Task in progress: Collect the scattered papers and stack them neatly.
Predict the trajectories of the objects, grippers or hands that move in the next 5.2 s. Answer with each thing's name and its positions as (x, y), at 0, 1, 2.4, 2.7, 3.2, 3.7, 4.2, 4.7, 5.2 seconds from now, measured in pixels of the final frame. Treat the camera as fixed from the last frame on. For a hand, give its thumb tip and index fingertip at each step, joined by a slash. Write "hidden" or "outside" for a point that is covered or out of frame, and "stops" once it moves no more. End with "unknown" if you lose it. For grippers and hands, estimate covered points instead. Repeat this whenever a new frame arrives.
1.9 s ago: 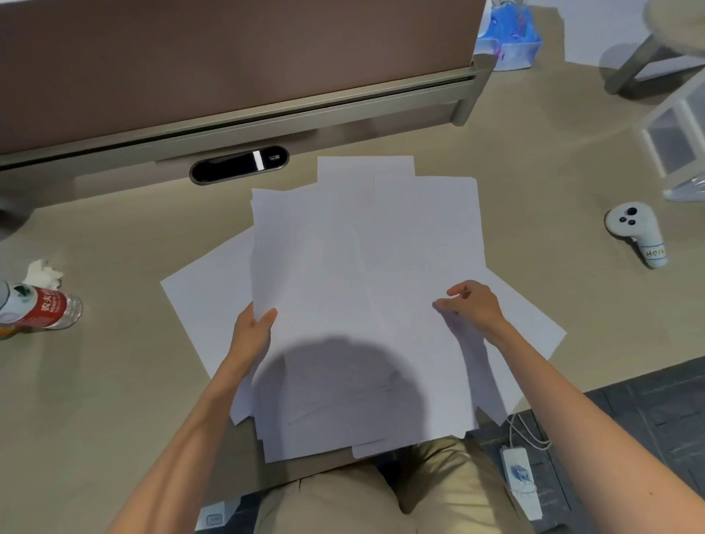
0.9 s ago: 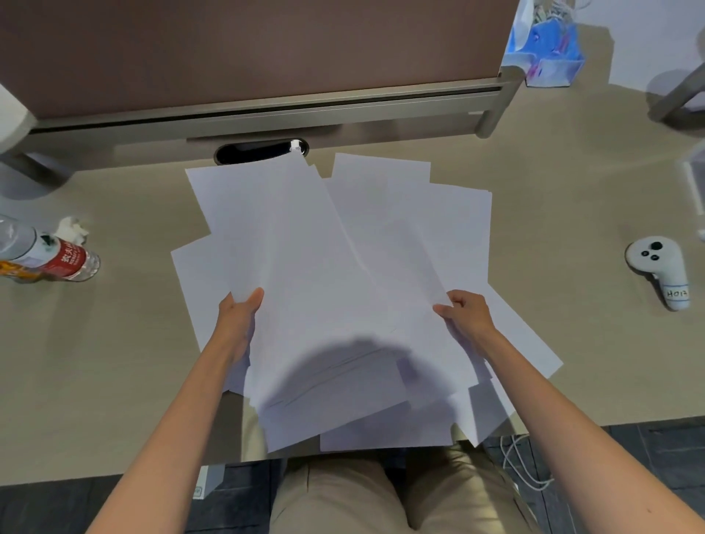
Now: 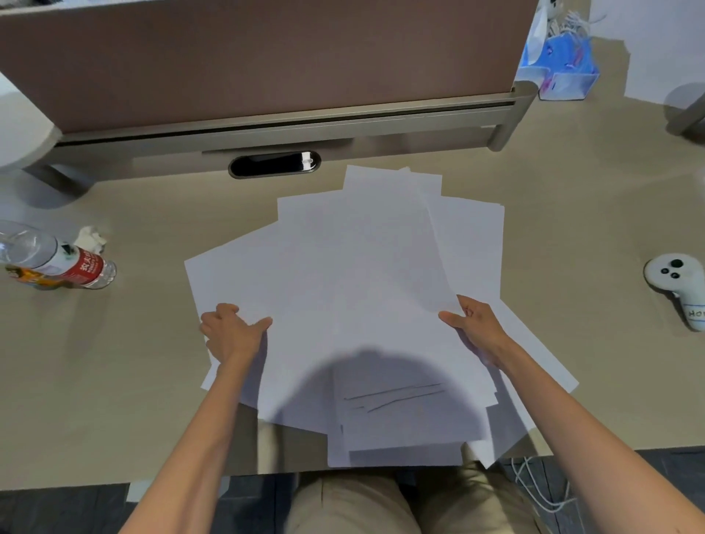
stack of white papers: (399, 314) (354, 317) (293, 302) (277, 302) (257, 290) (188, 263) (271, 300) (321, 321) (346, 322)
white paper sheet: (534, 369) (534, 369) (534, 369) (534, 369) (534, 369) (534, 369) (534, 369) (534, 369) (524, 379)
left hand: (269, 321)/(237, 314) (263, 324)/(250, 334) (218, 284)/(217, 298) (234, 279)/(250, 286) (213, 285)/(216, 277) (145, 257)/(149, 250) (225, 291)/(232, 278) (278, 314)/(284, 302) (296, 311)/(301, 299)
right hand: (442, 318)/(436, 304) (401, 321)/(398, 307) (349, 315)/(352, 302) (327, 306)/(327, 294) (342, 305)/(342, 286) (352, 306)/(340, 288) (418, 330)/(449, 328) (447, 337)/(466, 335) (490, 329)/(503, 318)

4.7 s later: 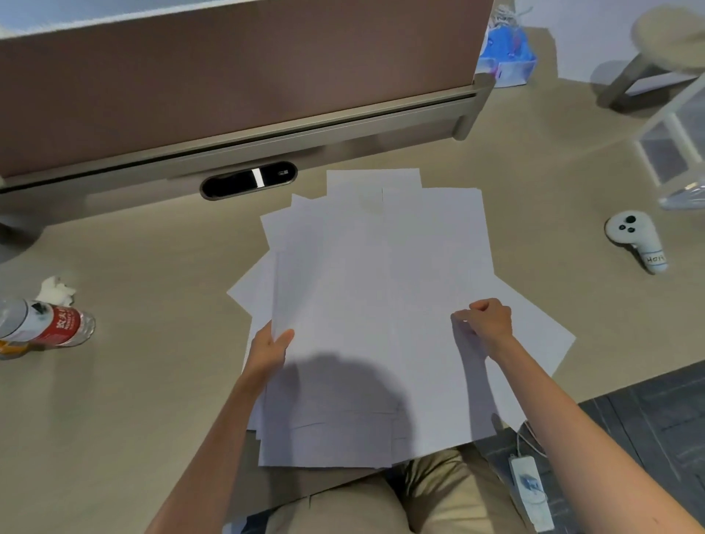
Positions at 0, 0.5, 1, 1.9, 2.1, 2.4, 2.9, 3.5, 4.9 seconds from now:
stack of white papers: (333, 330) (358, 326) (386, 323) (388, 325) (403, 324) (430, 320) (437, 318) (444, 291) (382, 291)
white paper sheet: (529, 339) (526, 344) (513, 346) hidden hidden hidden hidden hidden hidden
left hand: (289, 332)/(291, 319) (309, 326)/(309, 312) (334, 330)/(324, 322) (331, 342)/(316, 336) (359, 330)/(346, 326) (391, 331)/(375, 325) (399, 331)/(385, 324) (294, 341)/(292, 333) (300, 280)/(297, 274)
right hand: (455, 321)/(474, 316) (491, 305)/(500, 293) (503, 285)/(513, 286) (501, 317)/(525, 304) (514, 326)/(532, 307) (496, 290)/(518, 290) (477, 300)/(471, 292) (492, 289)/(478, 271) (435, 277)/(438, 278)

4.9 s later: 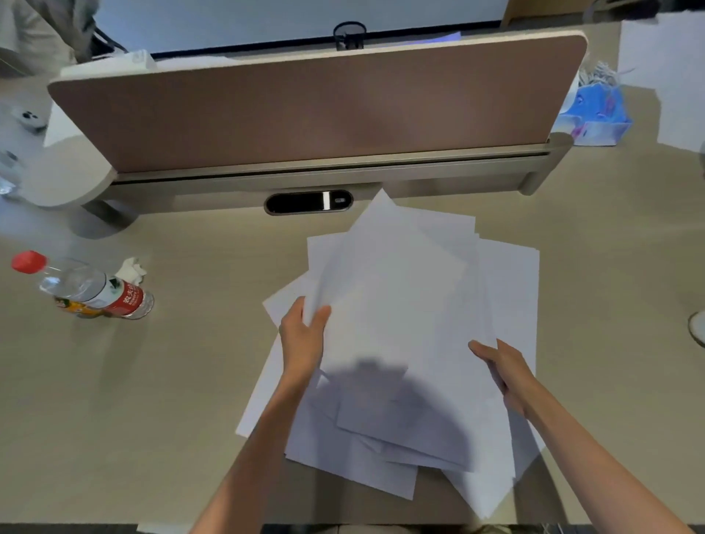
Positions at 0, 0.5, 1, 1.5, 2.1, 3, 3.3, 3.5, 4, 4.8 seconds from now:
stack of white papers: (405, 336) (427, 343) (435, 333) (433, 340) (427, 333) (397, 337) (367, 353) (351, 356) (345, 345) (259, 303)
white paper sheet: (510, 297) (510, 297) (510, 297) (510, 297) (510, 297) (510, 297) (510, 297) (510, 297) (510, 297) (489, 303)
white paper sheet: (264, 396) (264, 396) (299, 398) (301, 370) (301, 370) (285, 402) (268, 405) (245, 407) hidden hidden
left hand: (327, 308)/(325, 302) (377, 342)/(360, 338) (345, 299)/(324, 298) (305, 268)/(309, 259) (380, 299)/(376, 295) (304, 336)/(274, 347) (293, 334)/(273, 342) (290, 331)/(295, 353) (295, 346)/(299, 334) (205, 330)/(208, 316)
right hand: (464, 335)/(471, 335) (456, 347)/(458, 330) (481, 350)/(476, 333) (479, 344)/(491, 326) (498, 314)/(476, 321) (434, 345)/(433, 322) (408, 363)/(406, 346) (389, 368)/(389, 352) (414, 341)/(418, 319) (409, 331)/(430, 305)

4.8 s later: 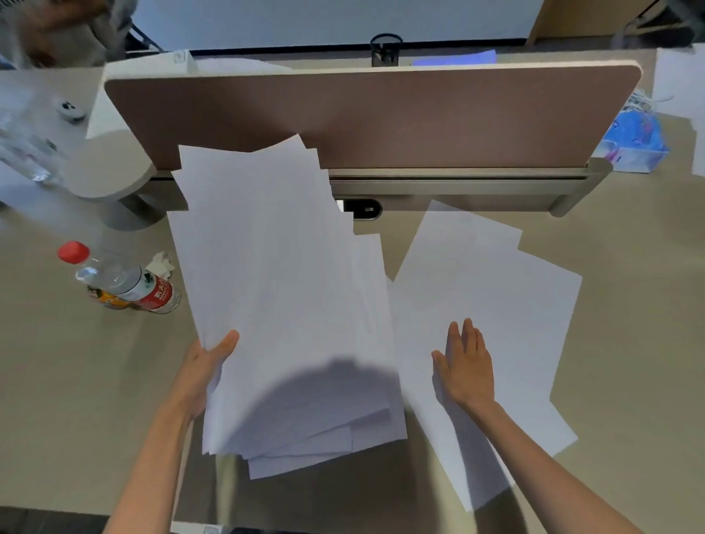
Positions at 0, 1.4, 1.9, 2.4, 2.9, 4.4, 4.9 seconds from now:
stack of white papers: (292, 308) (412, 350) (505, 334) (499, 338) (502, 339) (426, 377) (425, 387)
white paper sheet: (518, 325) (537, 320) hidden hidden hidden hidden hidden
white paper sheet: (307, 311) (307, 311) (307, 311) (307, 311) (307, 311) (307, 311) (312, 325)
white paper sheet: (463, 462) (463, 462) (463, 462) (463, 462) (463, 462) (463, 462) (525, 498)
left hand: (240, 332)/(242, 318) (374, 365)/(366, 345) (466, 326)/(458, 311) (454, 316)/(424, 301) (455, 319)/(425, 301) (385, 388)/(375, 364) (398, 371)/(386, 372)
right hand: (437, 347)/(458, 322) (465, 345)/(475, 342) (551, 335)/(569, 343) (546, 324)/(556, 343) (546, 328)/(552, 338) (537, 398)/(519, 378) (523, 393)/(529, 393)

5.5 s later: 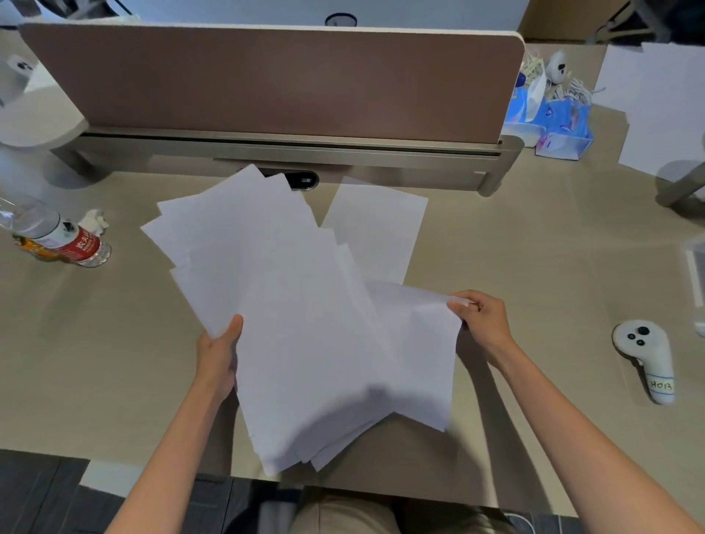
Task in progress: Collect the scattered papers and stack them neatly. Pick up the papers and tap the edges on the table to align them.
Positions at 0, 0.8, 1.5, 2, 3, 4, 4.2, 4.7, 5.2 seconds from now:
stack of white papers: (292, 319) (245, 313) (246, 322) (257, 327) (256, 327) (244, 312) (248, 299) (275, 301) (281, 304)
white paper sheet: (419, 347) (365, 272) (365, 257) (363, 258) (377, 233) hidden hidden hidden hidden
left hand: (242, 320)/(239, 311) (187, 313)/(209, 309) (196, 310)/(207, 311) (209, 317)/(213, 316) (211, 322)/(221, 323) (206, 313)/(207, 309) (215, 298)/(212, 298) (228, 295)/(220, 296) (239, 292)/(231, 291)
right hand: (453, 307)/(449, 304) (405, 311)/(407, 312) (377, 286)/(412, 292) (376, 287)/(393, 289) (404, 260)/(402, 260) (326, 287)/(335, 277) (339, 263)/(334, 275) (309, 276)/(327, 276) (297, 277)/(319, 273)

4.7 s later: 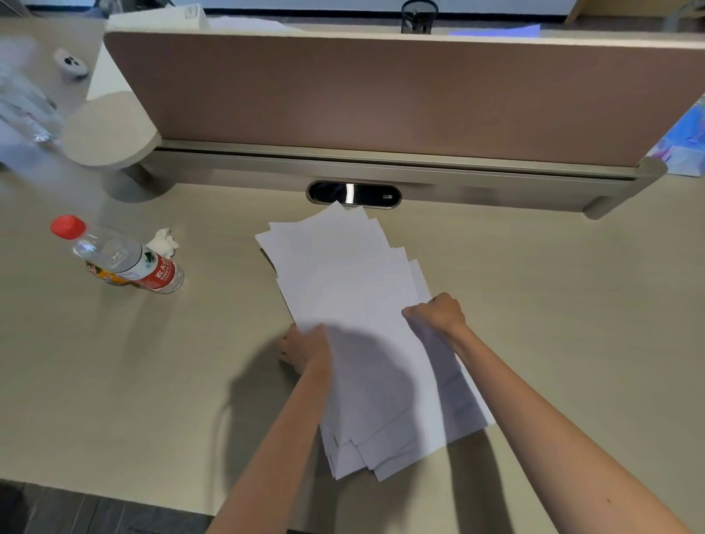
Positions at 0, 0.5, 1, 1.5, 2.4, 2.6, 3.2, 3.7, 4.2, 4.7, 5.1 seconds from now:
stack of white papers: (369, 339) (376, 343) (401, 335) (430, 372) (508, 422) (510, 403) (535, 389) (512, 355) (514, 368) (528, 389) (532, 397)
left hand: (317, 330)/(304, 329) (331, 329)/(319, 326) (368, 313)/(370, 298) (386, 333)/(395, 322) (462, 422)/(466, 371) (452, 411)/(456, 344) (518, 367)/(538, 326) (461, 365)/(469, 312) (482, 370)/(483, 315) (490, 363)/(458, 301) (513, 377)/(479, 312)
right hand: (408, 313)/(427, 314) (400, 317)/(414, 307) (443, 316)/(435, 310) (474, 349)/(475, 354) (569, 442)/(608, 430) (602, 434)/(625, 383) (619, 406)/(652, 400) (574, 382)/(589, 353) (596, 379)/(642, 362) (602, 419)/(610, 357) (593, 398)/(607, 366)

